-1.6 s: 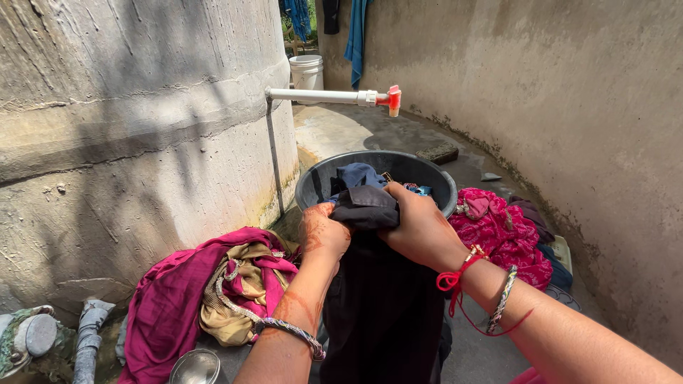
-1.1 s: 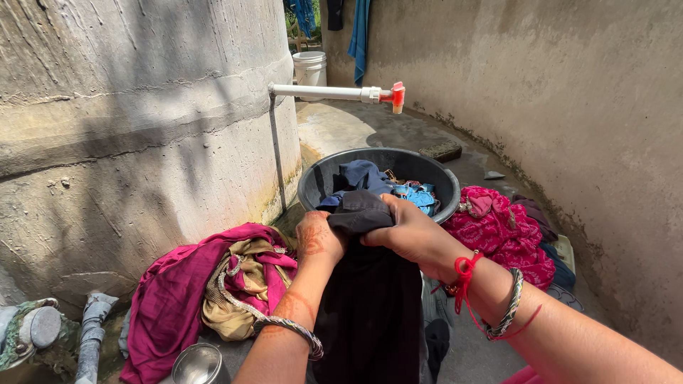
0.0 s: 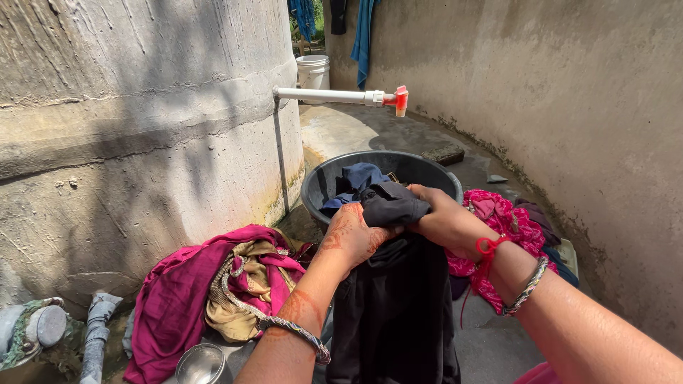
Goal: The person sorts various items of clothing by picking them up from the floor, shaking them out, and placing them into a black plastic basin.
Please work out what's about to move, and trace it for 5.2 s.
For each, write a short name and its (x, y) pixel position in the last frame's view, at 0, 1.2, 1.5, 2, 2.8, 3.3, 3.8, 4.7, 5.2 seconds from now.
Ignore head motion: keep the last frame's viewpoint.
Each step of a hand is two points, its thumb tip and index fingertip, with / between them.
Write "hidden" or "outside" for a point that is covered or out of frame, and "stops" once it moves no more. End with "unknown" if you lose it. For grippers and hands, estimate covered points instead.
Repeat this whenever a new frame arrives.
black button shirt: (392, 288) (356, 245) (354, 240) (360, 219) (406, 186) stops
bright pink patterned cloth: (499, 229) (499, 229) (499, 229) (499, 229) (499, 229) (499, 229) (499, 229) (494, 207) (458, 203)
left hand: (400, 233)/(390, 217) (280, 219)/(261, 248) (324, 126)/(330, 130) (329, 140)/(330, 128) (383, 208)/(384, 197) (478, 246)/(478, 237) (483, 265)/(474, 249) (460, 256)/(446, 245) (424, 203)/(423, 195)
right hand: (403, 225)/(393, 195) (612, 98)/(595, 88) (457, 217)/(480, 160) (368, 199)/(348, 206) (448, 205)/(447, 189) (499, 264)/(516, 235) (491, 257)/(495, 244) (466, 249)/(438, 221) (458, 265)/(434, 232)

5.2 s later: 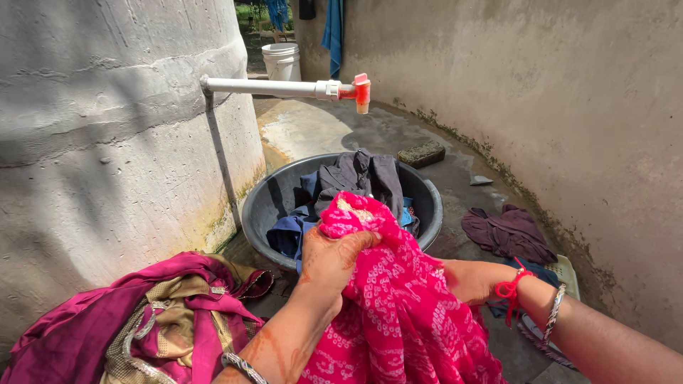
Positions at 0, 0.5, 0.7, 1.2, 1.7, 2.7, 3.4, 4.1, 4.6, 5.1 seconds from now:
bright pink patterned cloth: (390, 304) (267, 246) (200, 234) (147, 201) (146, 321) stops
teal printed t-shirt: (534, 274) (534, 274) (534, 274) (534, 274) (534, 274) (534, 274) (525, 270) (562, 258) (494, 290) (400, 321)
left hand: (376, 238)/(375, 226) (88, 154)/(106, 145) (0, 186)/(9, 161) (73, 210)/(26, 236) (284, 219)/(287, 201) (527, 291)/(520, 288) (516, 293)/(509, 288) (518, 243)/(502, 232) (444, 243)/(420, 221) (321, 276)/(325, 266)
right hand: (431, 313)/(401, 263) (254, 135)/(247, 117) (166, 77)/(159, 69) (137, 212)/(164, 165) (288, 252)/(279, 221) (530, 305)/(530, 305) (518, 296)/(525, 299) (522, 217)/(513, 215) (476, 235)/(462, 223) (489, 276)/(466, 258)

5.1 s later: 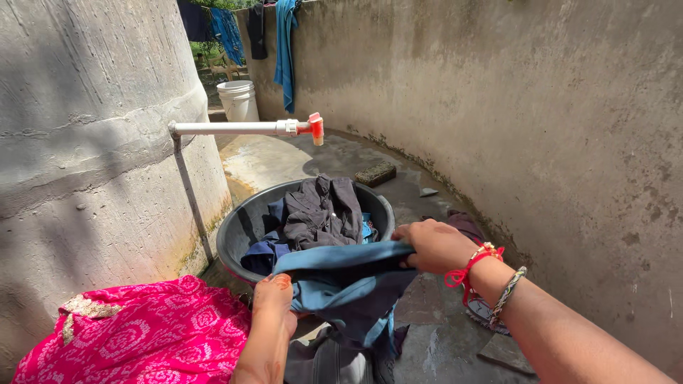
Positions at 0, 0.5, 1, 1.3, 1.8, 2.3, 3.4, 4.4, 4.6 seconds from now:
teal printed t-shirt: (347, 286) (350, 298) (341, 275) (347, 275) (330, 300) (325, 280) (325, 312) (338, 295) (324, 280)
left hand: (293, 275)/(296, 266) (335, 300)/(326, 275) (302, 260)/(312, 253) (306, 248)/(324, 246) (343, 262)/(345, 259) (279, 314)/(267, 312) (272, 267)/(275, 283) (297, 232)/(307, 239) (295, 234)/(313, 235)
right hand: (413, 253)/(398, 244) (385, 219)/(374, 226) (363, 255)/(365, 238) (369, 219)/(357, 229) (349, 271)/(348, 270) (402, 177)/(393, 189) (395, 280)/(402, 276) (352, 255)/(352, 241) (348, 241)/(342, 252)

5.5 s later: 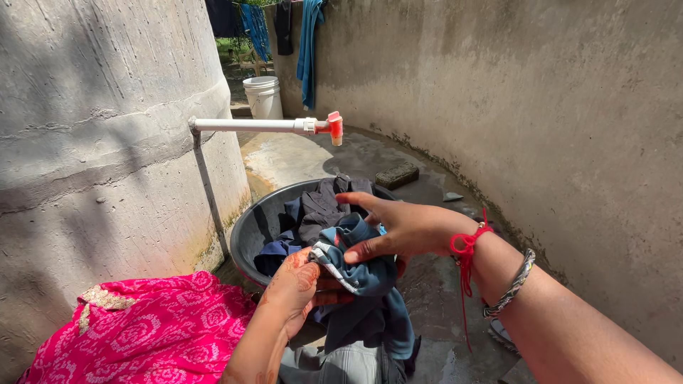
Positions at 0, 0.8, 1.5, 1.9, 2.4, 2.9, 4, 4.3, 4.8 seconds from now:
teal printed t-shirt: (365, 272) (337, 229) stops
maroon boxer underwear: (485, 237) (485, 237) (472, 244) (487, 233) (454, 244) (354, 246) (345, 320) (339, 318) (308, 289)
left hand: (330, 266)/(344, 263) (472, 256)/(465, 232) (480, 273)/(480, 260) (466, 249)/(462, 231) (459, 233)/(434, 192) (359, 182)/(359, 172) (307, 256)/(316, 253) (267, 244)/(279, 236) (261, 215)/(267, 211)
right hand: (354, 257)/(346, 202) (483, 255)/(485, 242) (497, 269)/(496, 268) (495, 207)/(489, 204) (473, 136)/(462, 129) (390, 275)/(376, 247) (379, 260)/(355, 232) (392, 257)/(365, 238) (330, 286)/(319, 285)

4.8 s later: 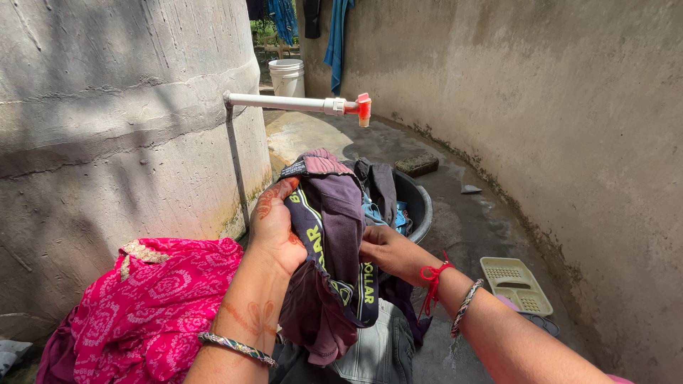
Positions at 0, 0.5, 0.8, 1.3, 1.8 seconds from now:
maroon boxer underwear: (329, 251) (349, 268) (383, 269) (422, 279) (400, 280)
left hand: (294, 178)/(300, 174) (279, 267)/(251, 249) (376, 259)/(360, 245) (367, 230)/(363, 215) (362, 217)/(375, 217)
right hand: (349, 250)/(339, 248) (408, 174)/(398, 186) (400, 178)/(387, 184) (435, 169)/(423, 176) (454, 181)/(459, 186)

